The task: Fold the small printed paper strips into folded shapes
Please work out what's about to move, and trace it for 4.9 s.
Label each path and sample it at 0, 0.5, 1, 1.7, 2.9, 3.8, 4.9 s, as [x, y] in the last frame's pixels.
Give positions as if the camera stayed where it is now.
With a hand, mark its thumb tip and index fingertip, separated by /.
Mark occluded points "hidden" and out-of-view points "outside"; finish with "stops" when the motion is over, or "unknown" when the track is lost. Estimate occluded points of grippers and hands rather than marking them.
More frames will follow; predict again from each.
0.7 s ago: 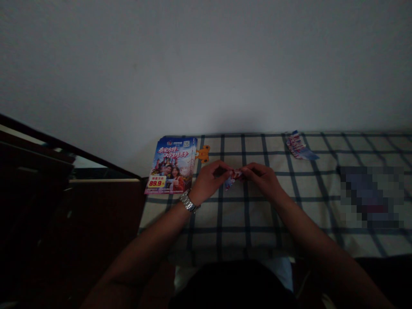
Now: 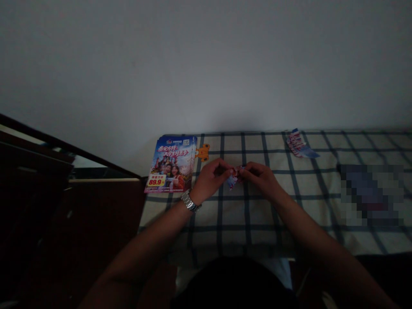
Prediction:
right hand: [241, 172]/[243, 176] [239, 173]/[240, 177] [242, 171]/[241, 176] [237, 175]/[238, 178] [236, 176]/[235, 178] [235, 177]/[237, 183] [235, 180]/[235, 185]

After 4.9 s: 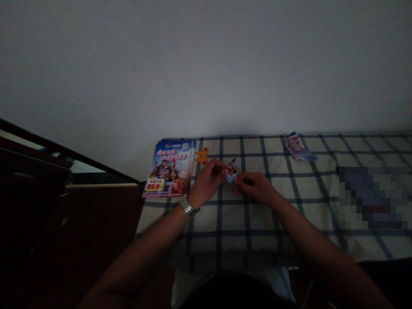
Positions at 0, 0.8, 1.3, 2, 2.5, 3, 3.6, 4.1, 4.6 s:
left hand: [229, 170]/[226, 171] [231, 173]/[229, 172] [231, 173]/[229, 173] [237, 181]/[235, 167] [236, 181]/[235, 167] [238, 182]/[236, 169] [233, 177]/[233, 167] [234, 177]/[234, 166] [229, 175]/[234, 166]
right hand: [234, 183]/[234, 188] [234, 182]/[234, 190] [237, 178]/[235, 176] [239, 175]/[239, 177] [237, 177]/[237, 175] [237, 178]/[238, 172] [240, 175]/[236, 170] [239, 178]/[236, 169] [241, 176]/[237, 167]

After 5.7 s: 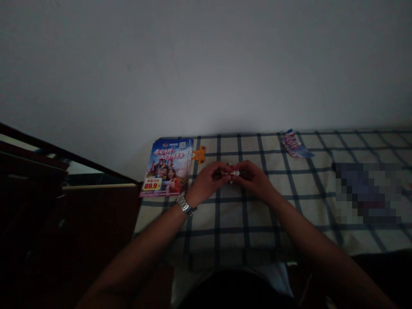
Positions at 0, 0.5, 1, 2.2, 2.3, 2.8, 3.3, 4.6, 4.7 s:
folded printed paper: [232, 173] [234, 173] [231, 178] [231, 182] [231, 182] [230, 184] [231, 180] [235, 173] [235, 172]
right hand: [233, 179]/[236, 172] [230, 183]/[232, 177] [230, 188]/[230, 182] [230, 184]/[230, 186] [229, 185]/[231, 187] [232, 181]/[230, 189] [234, 176]/[231, 183] [232, 180]/[233, 176] [234, 179]/[234, 175]

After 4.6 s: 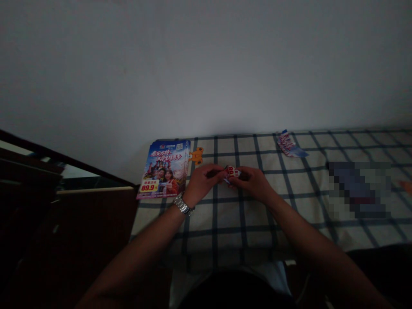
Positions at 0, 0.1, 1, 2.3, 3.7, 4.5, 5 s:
folded printed paper: [231, 173] [232, 173] [231, 172] [228, 174] [227, 170] [226, 164] [225, 169]
left hand: [226, 174]/[225, 172] [226, 173]/[225, 172] [226, 173]/[225, 172] [225, 175]/[226, 174] [219, 167]/[219, 165] [212, 162]/[210, 162] [213, 164]/[210, 164]
right hand: [229, 180]/[229, 176] [230, 179]/[231, 175] [230, 178]/[229, 174] [232, 177]/[229, 174] [238, 167]/[237, 166] [244, 162]/[243, 161] [240, 168]/[236, 166]

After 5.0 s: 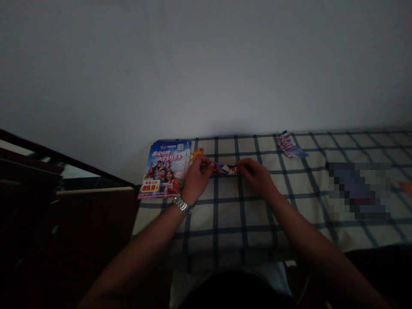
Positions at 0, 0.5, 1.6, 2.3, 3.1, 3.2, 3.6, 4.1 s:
left hand: [214, 164]/[211, 164] [216, 169]/[220, 164] [221, 172]/[219, 173] [220, 171]/[223, 169] [223, 175]/[226, 170] [224, 174]/[226, 171] stops
right hand: [241, 168]/[237, 166] [235, 176]/[236, 174] [236, 172]/[238, 171] [234, 173]/[229, 172] [234, 174]/[231, 171] [234, 174]/[230, 172] [232, 177]/[231, 174] [233, 177]/[232, 175]

